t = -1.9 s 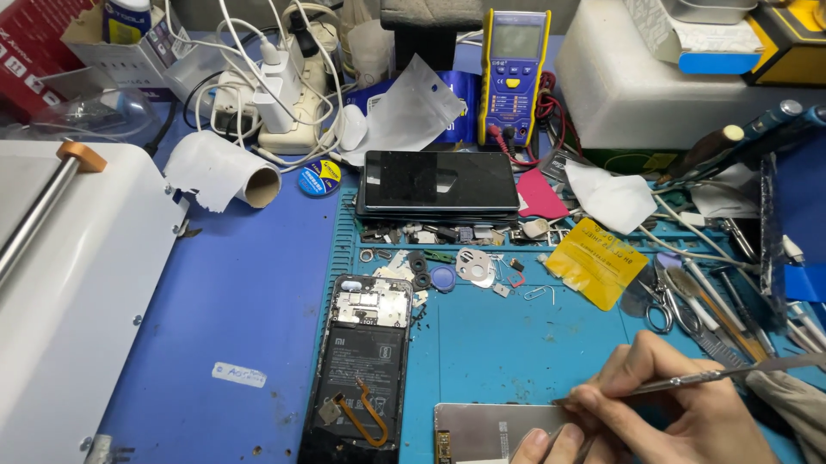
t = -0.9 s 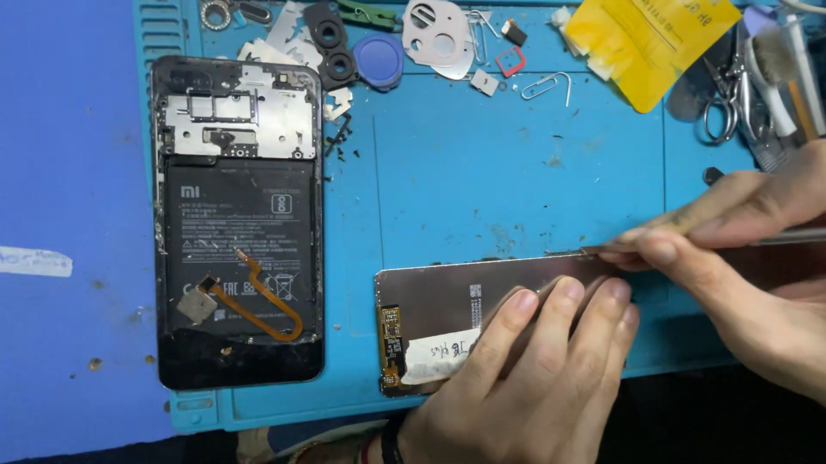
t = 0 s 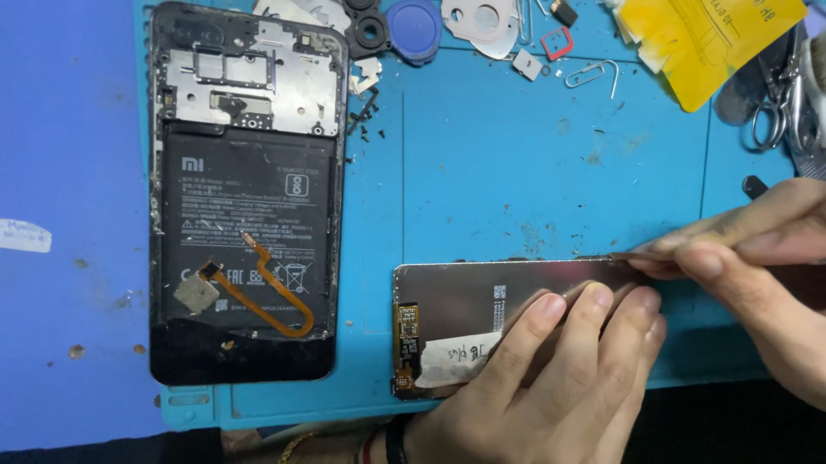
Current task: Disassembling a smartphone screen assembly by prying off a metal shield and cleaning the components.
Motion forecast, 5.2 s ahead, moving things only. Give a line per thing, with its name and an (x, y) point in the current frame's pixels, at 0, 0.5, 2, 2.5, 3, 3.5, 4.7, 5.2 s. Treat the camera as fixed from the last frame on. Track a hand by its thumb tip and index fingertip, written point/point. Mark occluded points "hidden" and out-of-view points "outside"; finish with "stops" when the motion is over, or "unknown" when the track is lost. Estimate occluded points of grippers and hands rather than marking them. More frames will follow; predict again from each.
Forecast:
phone display panel with shiny metal back: (519, 325) (529, 333) (528, 342) stops
metal spatula pry tool: (781, 250) (780, 257) (783, 256) (781, 250) (788, 258) (789, 256) (796, 262) (785, 266)
left hand: (659, 358)/(654, 309) (667, 367)/(666, 306) (671, 380)/(663, 316) (671, 374)/(664, 322) (674, 375)/(666, 328) (677, 384)/(672, 323) (671, 385)/(672, 325) (675, 391)/(674, 319)
right hand: (678, 234)/(667, 256) (661, 236)/(650, 254) (661, 237)/(666, 258) (668, 230)/(650, 248) (669, 240)/(659, 266) (650, 237)/(651, 261) (675, 243)/(649, 255) (665, 253)/(726, 237)

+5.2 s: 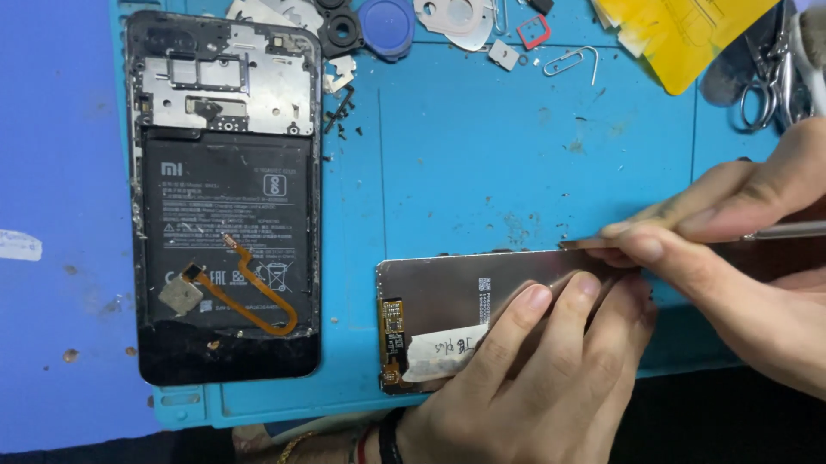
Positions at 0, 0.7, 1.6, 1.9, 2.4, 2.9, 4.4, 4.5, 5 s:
phone display panel with shiny metal back: (507, 317) (506, 320) (509, 324) (511, 326) (512, 323) (507, 321) (528, 323) (547, 336) (547, 356)
metal spatula pry tool: (755, 235) (786, 230) (780, 247) (800, 248) (813, 246) (809, 247) hidden hidden outside
left hand: (645, 356)/(647, 289) (649, 350)/(651, 305) (652, 356)/(653, 298) (653, 355)/(653, 302) (654, 350)/(656, 306) (646, 339)/(654, 302) (698, 403)/(721, 353) outside/(671, 318) (634, 403)/(557, 282)
right hand: (642, 228)/(699, 209) (662, 222)/(696, 221) (652, 231)/(662, 253) (666, 227)/(661, 249) (695, 225)/(690, 256) (721, 222)/(687, 244) outside outside outside

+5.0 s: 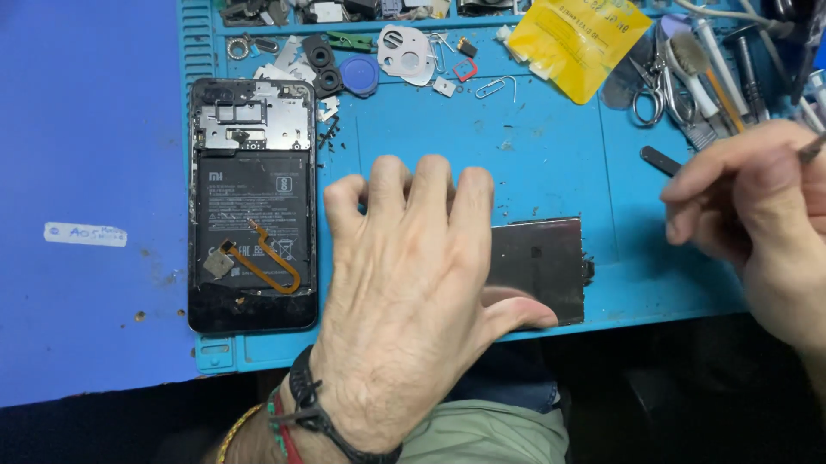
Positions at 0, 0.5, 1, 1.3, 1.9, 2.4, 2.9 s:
phone display panel with shiny metal back: (475, 277) (491, 290) (492, 287) (488, 287) (485, 300) (465, 330) (473, 329)
metal spatula pry tool: (810, 151) (697, 222) (711, 189) (696, 200) (686, 197) (679, 213) (645, 203)
left hand: (558, 321)/(464, 212) (561, 304)/(491, 265) (559, 303)/(496, 245) (564, 306)/(496, 235) (562, 300)/(509, 223) (541, 365)/(499, 241) (551, 362)/(499, 241)
right hand: (757, 153)/(684, 181) (611, 229)/(611, 240) (642, 185)/(644, 203) (621, 194)/(629, 204) (626, 216)/(607, 220) (626, 242)/(612, 257) (595, 236)/(588, 243)

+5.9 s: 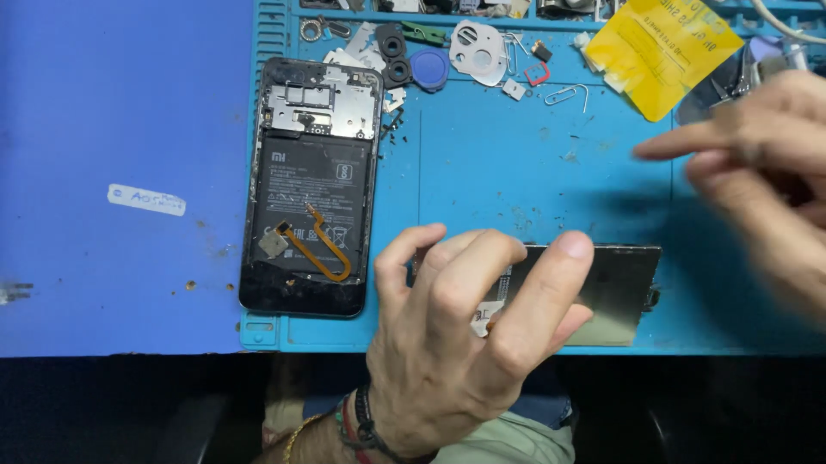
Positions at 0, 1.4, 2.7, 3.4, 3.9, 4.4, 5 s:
phone display panel with shiny metal back: (539, 295) (525, 303) (531, 278) (522, 283) (524, 278) (524, 284) (515, 274)
metal spatula pry tool: (761, 157) (643, 169) (729, 128) hidden hidden (731, 220) (689, 287)
left hand: (583, 304)/(570, 257) (563, 306)/(549, 324) (599, 343)/(561, 332) (534, 318)/(537, 309) (540, 293)/(539, 280) (542, 277)/(543, 270) (544, 269)/(527, 253)
right hand: (701, 151)/(653, 139) (564, 183)/(572, 189) (644, 122)/(645, 124) unknown

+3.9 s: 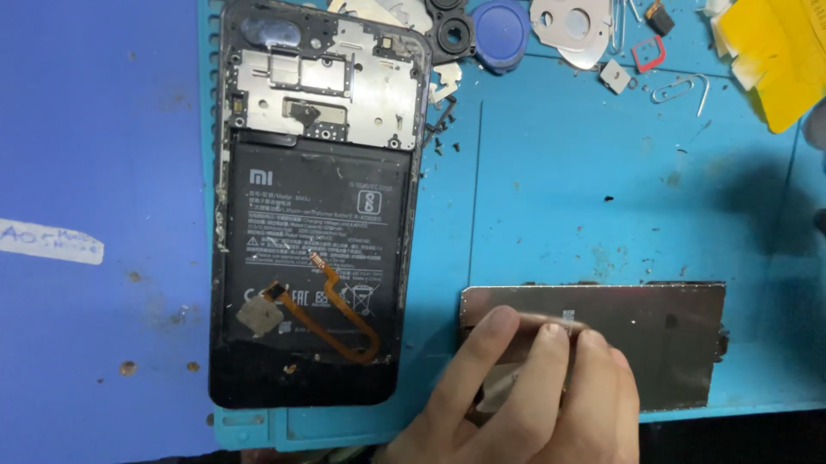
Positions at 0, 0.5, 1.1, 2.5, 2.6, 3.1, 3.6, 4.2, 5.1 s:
phone display panel with shiny metal back: (591, 351) (595, 366) (589, 357) (572, 365) (575, 364) outside outside outside outside
metal spatula pry tool: hidden (818, 260) (757, 339) outside outside outside outside outside outside
left hand: (612, 375)/(618, 364) (619, 356)/(631, 358) (637, 361)/(612, 333) (590, 426)/(513, 320) (617, 435)/(508, 333) outside/(624, 459) outside outside/(643, 435) outside

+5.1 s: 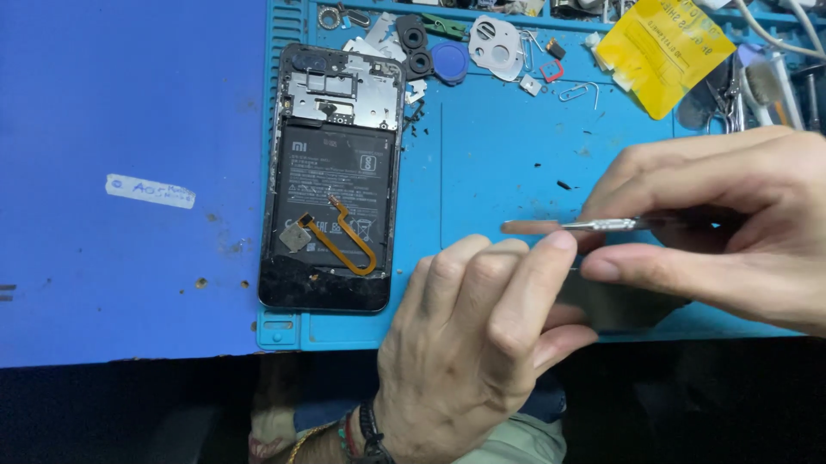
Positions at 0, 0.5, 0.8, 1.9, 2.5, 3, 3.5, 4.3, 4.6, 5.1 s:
metal spatula pry tool: (658, 224) (631, 224) (622, 195) (665, 227) (649, 209) (617, 235) (646, 177) (595, 216) (593, 206) (676, 152)
left hand: (601, 310)/(553, 252) (584, 334)/(551, 295) (592, 323)/(553, 289) (590, 328)/(551, 298) (596, 321)/(550, 295) (583, 338)/(544, 303) (584, 336)/(541, 298) (573, 346)/(545, 289) (569, 344)/(541, 282) (588, 323)/(541, 248)
right hand: (585, 271)/(576, 252) (572, 253)/(597, 282) (578, 217)/(588, 237) (594, 264)/(606, 273) (588, 231)/(560, 245) (558, 260)/(565, 277) (584, 191)/(580, 192) (542, 248)/(544, 263) (547, 221)/(558, 249) (621, 154)/(611, 156)

